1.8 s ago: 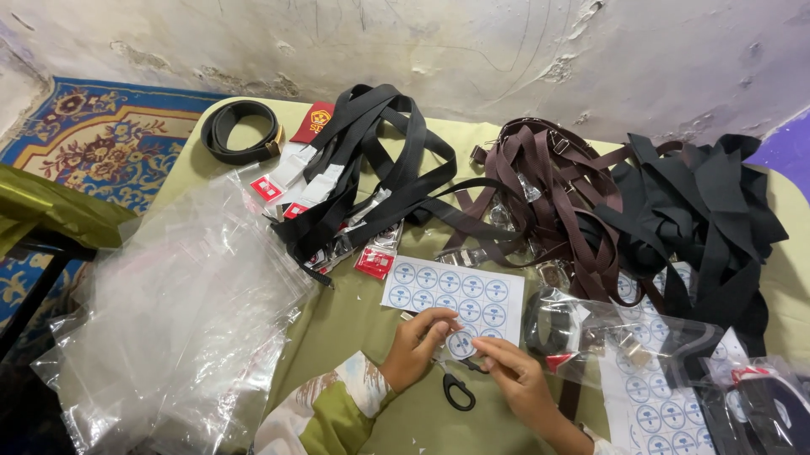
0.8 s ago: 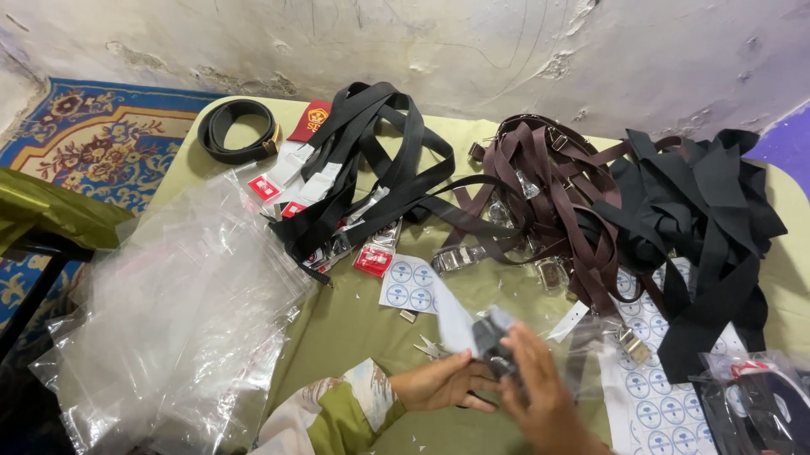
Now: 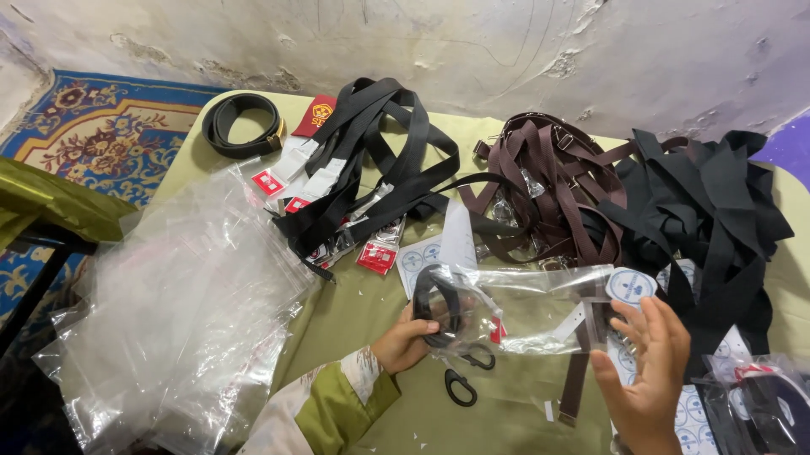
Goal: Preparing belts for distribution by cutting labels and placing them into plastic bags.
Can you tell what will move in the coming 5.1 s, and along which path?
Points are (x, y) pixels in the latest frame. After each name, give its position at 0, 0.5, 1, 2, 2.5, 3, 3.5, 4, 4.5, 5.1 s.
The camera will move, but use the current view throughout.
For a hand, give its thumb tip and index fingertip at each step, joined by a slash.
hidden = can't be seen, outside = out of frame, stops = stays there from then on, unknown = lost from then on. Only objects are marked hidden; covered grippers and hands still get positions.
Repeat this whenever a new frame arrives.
clear plastic bag with coiled black belt: (481, 311) (486, 329) (482, 327) (481, 337) (476, 331) (476, 338) (481, 342) (479, 339) (480, 336) (474, 330)
round blue and white label: (630, 287) (601, 331) (611, 341) (546, 352) (518, 333) hidden hidden hidden hidden hidden
left hand: (439, 328)/(452, 294) (445, 342)/(467, 307) (427, 330)/(458, 306) (428, 334)/(456, 320) (432, 328)/(468, 312) (432, 334)/(456, 304) (444, 346)/(464, 314) (440, 335)/(464, 303) (446, 326)/(468, 297) (441, 314)/(460, 291)
right hand: (598, 351)/(644, 301) (608, 358)/(621, 329) (625, 374)/(637, 347) (608, 364)/(562, 352) (567, 355)/(530, 334) (563, 388)/(517, 339) (548, 377)/(511, 338) (529, 370)/(496, 347) (536, 378)/(503, 357) (512, 372)/(481, 345)

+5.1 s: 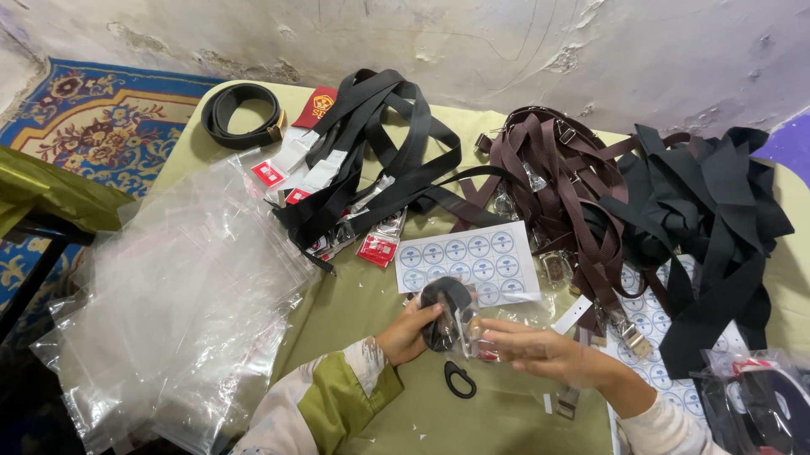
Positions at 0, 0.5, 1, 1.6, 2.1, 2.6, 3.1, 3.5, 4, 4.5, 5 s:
round blue and white label: hidden (497, 359) (492, 358) (486, 356) (497, 357) (500, 333) (491, 332) (477, 305) (471, 292) (463, 293) (471, 301)
left hand: (444, 308)/(462, 285) (466, 345)/(467, 293) (450, 323)/(458, 298) (430, 314)/(451, 290) (430, 307)/(454, 297) (429, 308)/(455, 301) (428, 310)/(448, 300) (433, 313)/(454, 297) (437, 312)/(451, 286) (442, 315)/(463, 289) (438, 305)/(455, 289)
right hand: (514, 366)/(483, 339) (508, 360)/(485, 349) (480, 352)/(466, 355) (491, 366)/(467, 350) (492, 356)/(480, 345) (508, 331)/(490, 321) (501, 328)/(493, 328) (538, 314)/(481, 303) (501, 323)/(474, 288) (494, 339)/(472, 291) (499, 330)/(476, 293)

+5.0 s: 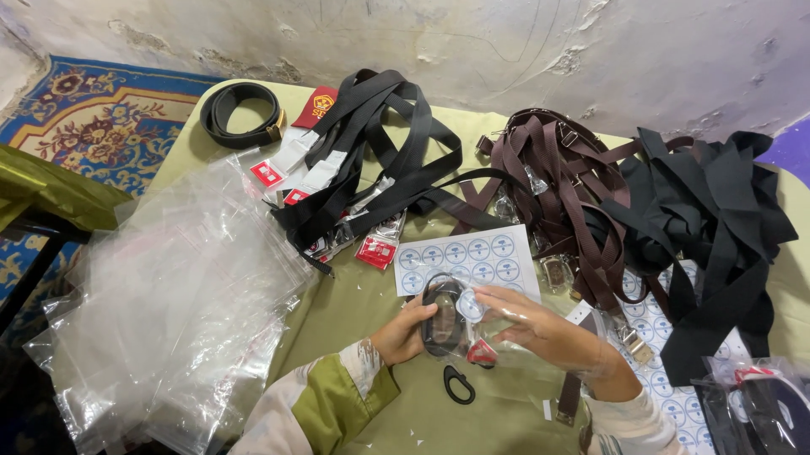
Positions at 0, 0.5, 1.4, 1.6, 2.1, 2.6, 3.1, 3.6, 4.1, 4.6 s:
clear plastic bag with coiled black belt: (471, 324) (470, 324) (469, 329) (468, 329) (466, 325) (467, 307) (476, 327) (474, 335) (478, 347) (478, 351)
round blue and white label: (471, 305) (467, 308) (448, 293) (446, 294) (433, 286) (420, 274) (434, 283) (438, 289) (451, 304) (458, 312)
left hand: (438, 308)/(455, 292) (439, 309)/(451, 290) (435, 299)/(455, 292) (436, 298)/(456, 293) (428, 291)/(458, 296) (415, 278)/(448, 273) (425, 289)/(458, 303) (431, 294)/(462, 308) (441, 307)/(463, 308) (444, 314)/(467, 322)
right hand: (499, 335)/(476, 296) (506, 331)/(480, 305) (483, 350)/(456, 305) (490, 345)/(461, 306) (502, 332)/(472, 302) (571, 377)/(546, 339) (619, 351)/(573, 346) (533, 387)/(495, 346) (525, 380)/(479, 386) (489, 406)/(457, 367)

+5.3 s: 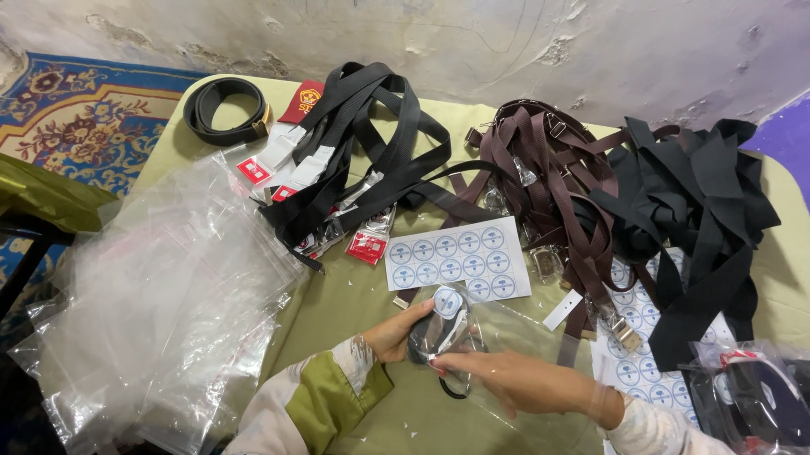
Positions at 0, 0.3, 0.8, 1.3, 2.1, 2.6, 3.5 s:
clear plastic bag with coiled black belt: (466, 339) (468, 342) (467, 339) (457, 299) (474, 301) (481, 339) (481, 317)
round blue and white label: (447, 302) (448, 314) (443, 313) (412, 284) (439, 308) (460, 368) (459, 349)
left hand: (435, 302)/(469, 313) (440, 318)/(460, 315) (442, 306)/(469, 318) (405, 276)/(445, 277) (423, 298)/(444, 272) (449, 312)/(441, 311) (434, 296)/(428, 304)
right hand: (504, 387)/(437, 365) (485, 400)/(450, 369) (507, 383)/(446, 365) (613, 338)/(595, 322) (519, 299)/(496, 279) (513, 313)/(485, 307) (535, 309)/(559, 286)

